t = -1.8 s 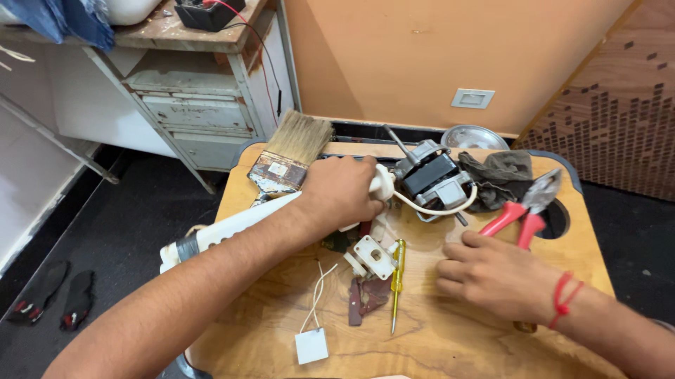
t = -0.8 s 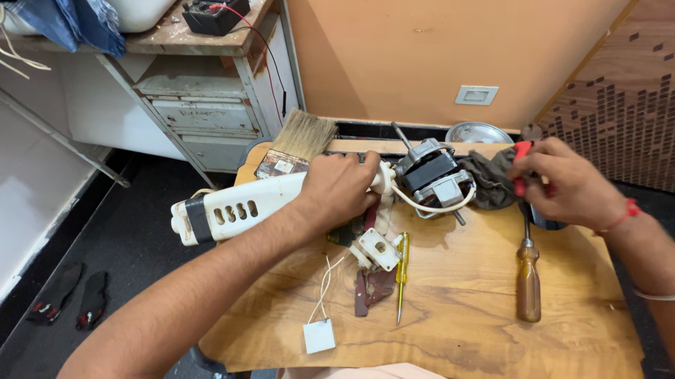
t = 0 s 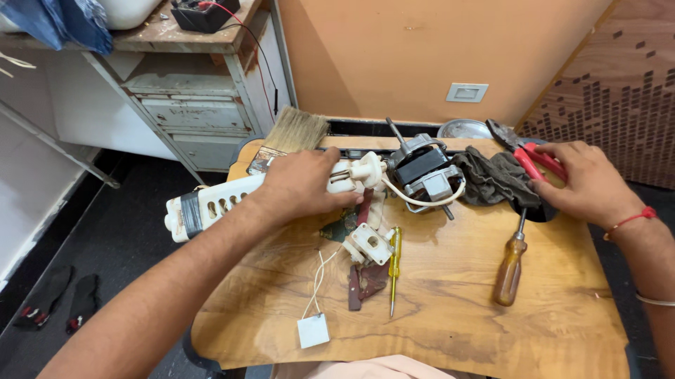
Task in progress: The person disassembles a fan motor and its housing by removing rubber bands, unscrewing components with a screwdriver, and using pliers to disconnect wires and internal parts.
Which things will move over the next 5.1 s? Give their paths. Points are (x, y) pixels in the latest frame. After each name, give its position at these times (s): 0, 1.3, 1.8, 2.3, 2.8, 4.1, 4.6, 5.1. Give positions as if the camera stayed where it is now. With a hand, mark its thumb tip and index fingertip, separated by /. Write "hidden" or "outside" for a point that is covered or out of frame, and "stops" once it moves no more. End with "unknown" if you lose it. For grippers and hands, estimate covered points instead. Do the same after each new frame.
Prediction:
white plastic fan stand housing: (269, 193) (244, 182) (262, 203) (265, 201) (263, 199) stops
black and silver fan motor: (424, 172) (412, 166) (411, 181) stops
red-handled pliers: (524, 154) (445, 178) stops
brown-handled screwdriver: (513, 258) (513, 258) (513, 258) (533, 253) (420, 150) (378, 158) (365, 151) (358, 163)
left hand: (357, 204)/(328, 169) (300, 198)/(296, 156) (297, 222)/(289, 187) (300, 221)/(291, 182) (298, 217)/(290, 179) stops
right hand: (534, 186)/(540, 151) (363, 202)/(352, 156) (488, 223)/(468, 206) (526, 263)/(516, 240) (432, 141)/(451, 111) (352, 161)/(389, 132) (334, 164)/(362, 125) (348, 139)/(353, 159)

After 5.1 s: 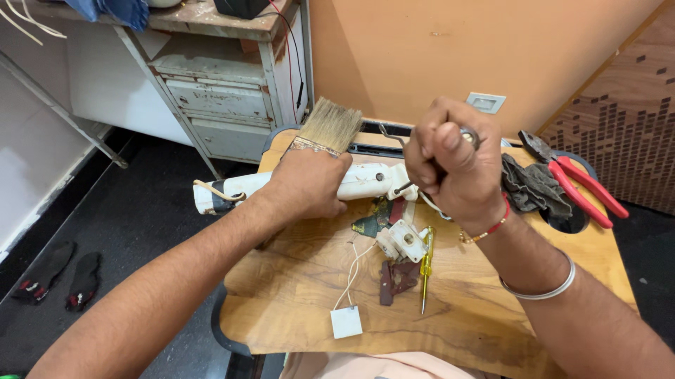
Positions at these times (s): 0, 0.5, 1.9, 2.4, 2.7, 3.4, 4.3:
brown-handled screwdriver: (443, 158) (436, 156) (454, 159) (547, 233) (532, 261) (523, 260) (523, 260)
yellow tester screwdriver: (426, 264) (426, 264) (426, 264) (426, 264) (426, 264) (427, 268) (432, 156)
right hand: (449, 132)/(435, 154) (435, 116)/(439, 131) (477, 126)/(500, 109) (617, 179)/(606, 189) (575, 261)/(582, 252) (418, 278)/(443, 278) (420, 173)/(434, 130)

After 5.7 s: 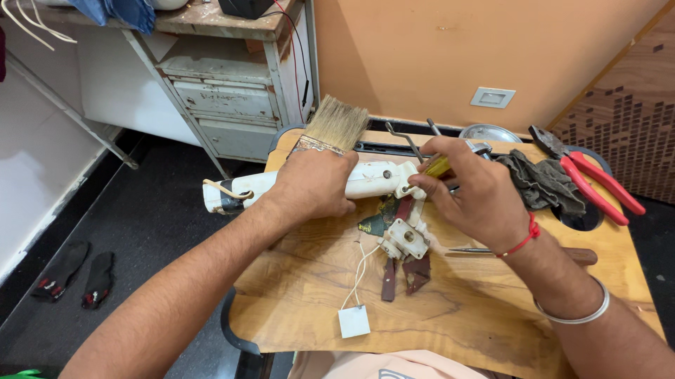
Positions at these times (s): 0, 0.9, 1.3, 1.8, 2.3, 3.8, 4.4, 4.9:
yellow tester screwdriver: (432, 169) (421, 159) (414, 175) (420, 178) (414, 179) hidden (421, 185) (416, 185)
right hand: (418, 176)/(433, 145) (408, 163)/(416, 148) (417, 172)/(418, 163) (440, 182)/(421, 169) (418, 178)/(416, 169) (441, 185)/(419, 183) (424, 177)/(446, 188) (424, 192)/(416, 185)

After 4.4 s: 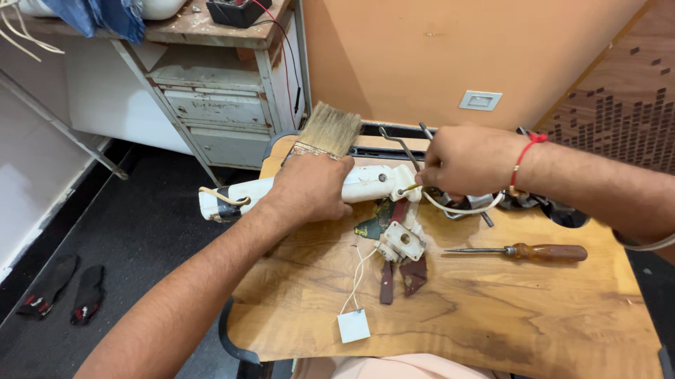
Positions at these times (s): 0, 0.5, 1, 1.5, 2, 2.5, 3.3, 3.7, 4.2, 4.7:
white plastic fan stand housing: (308, 192) (307, 193) (306, 192) (308, 192) (307, 193) (302, 190) (297, 198) (293, 203) (298, 212) (306, 221)
black and silver fan motor: (461, 200) (461, 200) (461, 200) (461, 200) (461, 200) (460, 180) (466, 180) (469, 184) (478, 189) (488, 195)
yellow tester screwdriver: (416, 186) (411, 187) (407, 187) (476, 220) (431, 246) (452, 274) stops
left hand: (343, 209)/(338, 174) (343, 210)/(339, 174) (343, 210)/(338, 174) (343, 209)/(338, 172) (342, 210)/(336, 174) (336, 211)/(335, 174) (334, 218)/(330, 182) (327, 223)/(327, 190) (326, 234)/(331, 204) (331, 241)/(333, 212)
right hand: (419, 179)/(440, 189) (419, 193)/(411, 186) (421, 179)/(424, 177) (480, 235)/(479, 214) (440, 268)/(445, 259) (445, 212)/(435, 153) (444, 214)/(445, 158) (450, 216)/(452, 161) (454, 219)/(466, 164) (462, 223)/(479, 172)

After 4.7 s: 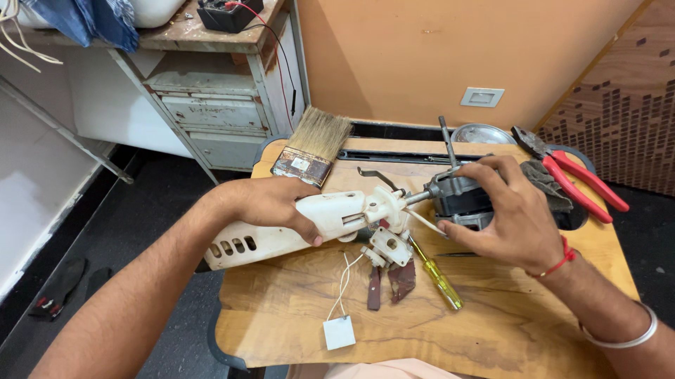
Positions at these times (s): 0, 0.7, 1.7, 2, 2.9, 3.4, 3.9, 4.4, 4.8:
white plastic fan stand housing: (290, 226) (277, 247) (270, 189) stops
black and silver fan motor: (466, 198) (477, 193) (450, 178) (431, 179) (401, 165) stops
yellow tester screwdriver: (437, 275) (437, 275) (437, 275) (437, 275) (437, 208) (405, 190) (402, 191) (398, 194) (387, 197)
left hand: (314, 246)/(319, 216) (310, 261)/(313, 227) (299, 213)/(304, 176) (302, 214)/(304, 176) (306, 214)/(305, 172) stops
right hand: (444, 226)/(460, 175) (459, 217)/(485, 165) (425, 185)/(450, 144) (407, 195)/(422, 146) (459, 225)/(459, 204) (433, 199)/(423, 181) (432, 198)/(419, 182) (426, 202)/(415, 185) (412, 210)/(402, 188)

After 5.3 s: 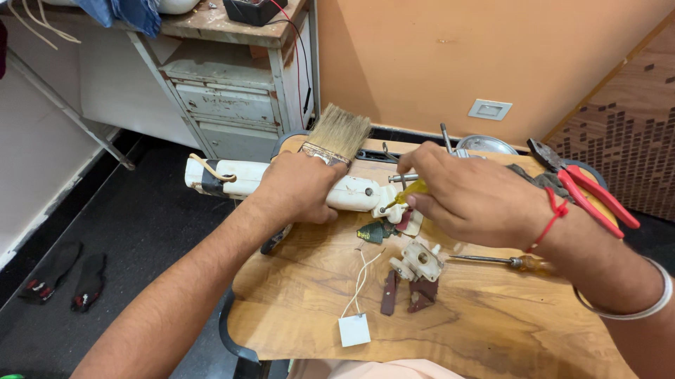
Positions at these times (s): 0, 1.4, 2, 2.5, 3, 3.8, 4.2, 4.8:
white plastic fan stand housing: (295, 186) (295, 186) (295, 189) (308, 170) stops
black and silver fan motor: (459, 161) (459, 161) (459, 161) (515, 183) (501, 180) (515, 180) (519, 184) (520, 185)
yellow tester screwdriver: (411, 192) (415, 194) (474, 299) (484, 299) stops
silver motor end cover: (461, 163) (461, 163) (461, 163) (461, 163) (467, 162) (468, 163) (467, 159) (457, 98)
left hand: (327, 216)/(333, 174) (327, 215)/(334, 173) (325, 219)/(333, 171) (450, 167)/(439, 142) (475, 186)/(464, 167) (499, 158)/(467, 172) (494, 145)/(464, 143) (485, 76)/(456, 86)
right hand: (410, 198)/(414, 173) (381, 200)/(429, 208) (477, 308)/(505, 307) (462, 207)/(505, 170) (441, 206)/(496, 166) (444, 206)/(496, 177) (448, 206)/(504, 179) (449, 211)/(504, 184)

